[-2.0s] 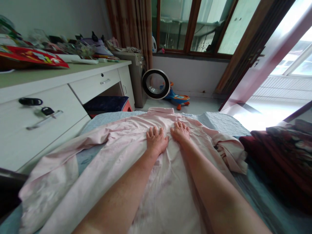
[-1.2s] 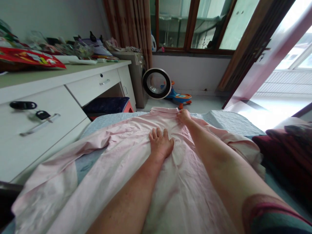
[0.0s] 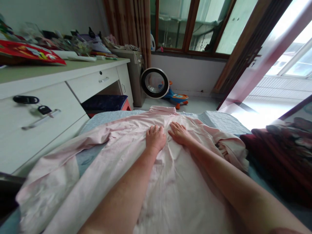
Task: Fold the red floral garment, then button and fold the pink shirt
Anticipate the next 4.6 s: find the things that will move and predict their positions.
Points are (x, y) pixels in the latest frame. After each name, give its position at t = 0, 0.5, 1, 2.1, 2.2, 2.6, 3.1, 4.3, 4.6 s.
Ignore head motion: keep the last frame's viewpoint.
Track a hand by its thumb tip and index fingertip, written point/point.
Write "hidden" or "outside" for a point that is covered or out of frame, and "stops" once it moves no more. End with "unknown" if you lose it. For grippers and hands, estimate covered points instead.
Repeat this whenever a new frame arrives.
pink shirt: (161, 156) (163, 156) (165, 159) (163, 176) (163, 177) (164, 180) (165, 181) (160, 174) (161, 176)
left hand: (164, 133)/(162, 128) (165, 134)/(162, 127) (160, 132)/(160, 130) (82, 192)/(92, 172) (79, 192)/(87, 170) (77, 189)/(79, 168) (68, 214)/(79, 181) (132, 172)/(125, 160) (131, 173)/(128, 163)
right hand: (170, 129)/(171, 123) (182, 139)/(183, 132) (183, 155)/(184, 144) (159, 183)/(159, 168) (161, 182)/(160, 168) (164, 181)/(161, 169) (165, 182)/(161, 170) (180, 169)/(184, 156) (185, 166)/(190, 155)

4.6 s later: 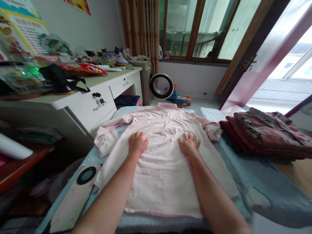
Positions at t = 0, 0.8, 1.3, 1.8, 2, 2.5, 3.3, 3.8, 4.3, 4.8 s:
left hand: (147, 138)/(144, 134) (147, 138)/(144, 133) (147, 139)/(144, 133) (147, 138)/(144, 134) (147, 139)/(144, 133) (147, 138)/(144, 133) (147, 139)/(145, 133) (149, 131)/(146, 127) (136, 121)/(133, 118) (135, 119)/(134, 116)
right hand: (180, 138)/(184, 134) (192, 141)/(197, 136) (200, 158)/(204, 152) (211, 149)/(213, 146) (213, 150)/(210, 146) (202, 151)/(199, 145) (164, 138)/(164, 133) stops

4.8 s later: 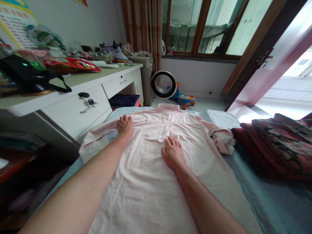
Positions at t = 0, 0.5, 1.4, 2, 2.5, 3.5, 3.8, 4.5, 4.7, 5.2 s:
left hand: (131, 123)/(130, 120) (147, 128)/(145, 122) (145, 126)/(145, 123) (139, 131)/(140, 126) (136, 137)/(140, 132) (138, 138)/(142, 134) (126, 138)/(131, 134) (145, 146)/(142, 136) (149, 152)/(147, 142) (143, 173)/(142, 158)
right hand: (163, 148)/(164, 141) (163, 149)/(164, 141) (163, 148)/(164, 141) (163, 148)/(164, 141) (163, 148)/(164, 141) (163, 149)/(164, 141) (163, 149)/(164, 142) (169, 145)/(172, 137) (168, 145)/(171, 140) (168, 143)/(170, 141)

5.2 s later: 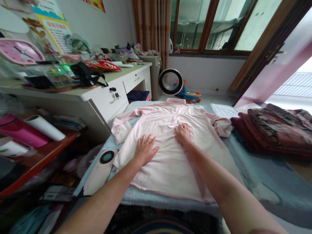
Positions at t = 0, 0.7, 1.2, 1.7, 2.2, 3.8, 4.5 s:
left hand: (158, 147)/(156, 137) (159, 148)/(162, 142) (170, 162)/(171, 150) (170, 162)/(171, 150) (182, 160)/(183, 150) (183, 162)/(184, 157) (183, 163)/(184, 157)
right hand: (176, 128)/(178, 127) (192, 147)/(193, 142) (188, 159)/(188, 149) (208, 163)/(210, 154) (210, 163)/(212, 155) (214, 137)/(216, 129) (213, 137)/(217, 126)

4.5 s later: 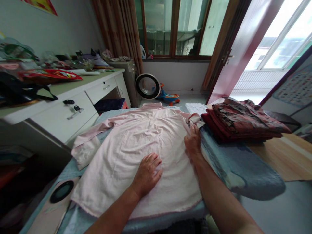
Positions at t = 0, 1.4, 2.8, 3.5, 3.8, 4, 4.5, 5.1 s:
left hand: (161, 171)/(162, 164) (170, 142)/(170, 138) (176, 129)/(175, 131) (177, 142)/(175, 130) (188, 135)/(186, 133) (189, 133)/(178, 120) (186, 132)/(179, 121) (173, 122)/(173, 121)
right hand: (188, 136)/(190, 124) (183, 139)/(181, 132) (191, 138)/(191, 137) (197, 154)/(197, 151) (192, 164)/(188, 160) (189, 166)/(185, 164) (186, 164)/(183, 166) (186, 169)/(180, 164)

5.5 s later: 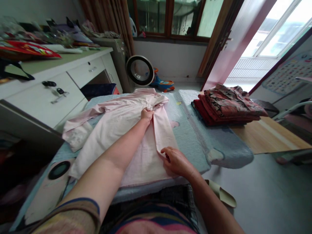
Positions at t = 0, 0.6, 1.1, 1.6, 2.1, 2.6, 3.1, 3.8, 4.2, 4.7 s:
pink shirt: (133, 127) (131, 130) (129, 134) (129, 134) (129, 134) (129, 136) (129, 135) (130, 134) (130, 133) (129, 132)
left hand: (154, 112)/(152, 110) (155, 133)/(157, 124) (161, 164)/(165, 162) (157, 166)/(162, 165) (156, 165)/(163, 162) (154, 161)/(158, 163) (154, 162)/(156, 165) (156, 153)/(157, 142) (158, 146)/(159, 138) (156, 125)/(156, 116)
right hand: (167, 159)/(160, 154) (182, 152)/(179, 151) (179, 169)/(178, 161) (180, 168)/(181, 167) (180, 166)/(179, 165) (179, 167)/(178, 168) (179, 168)/(178, 173) (164, 165)/(164, 151) stops

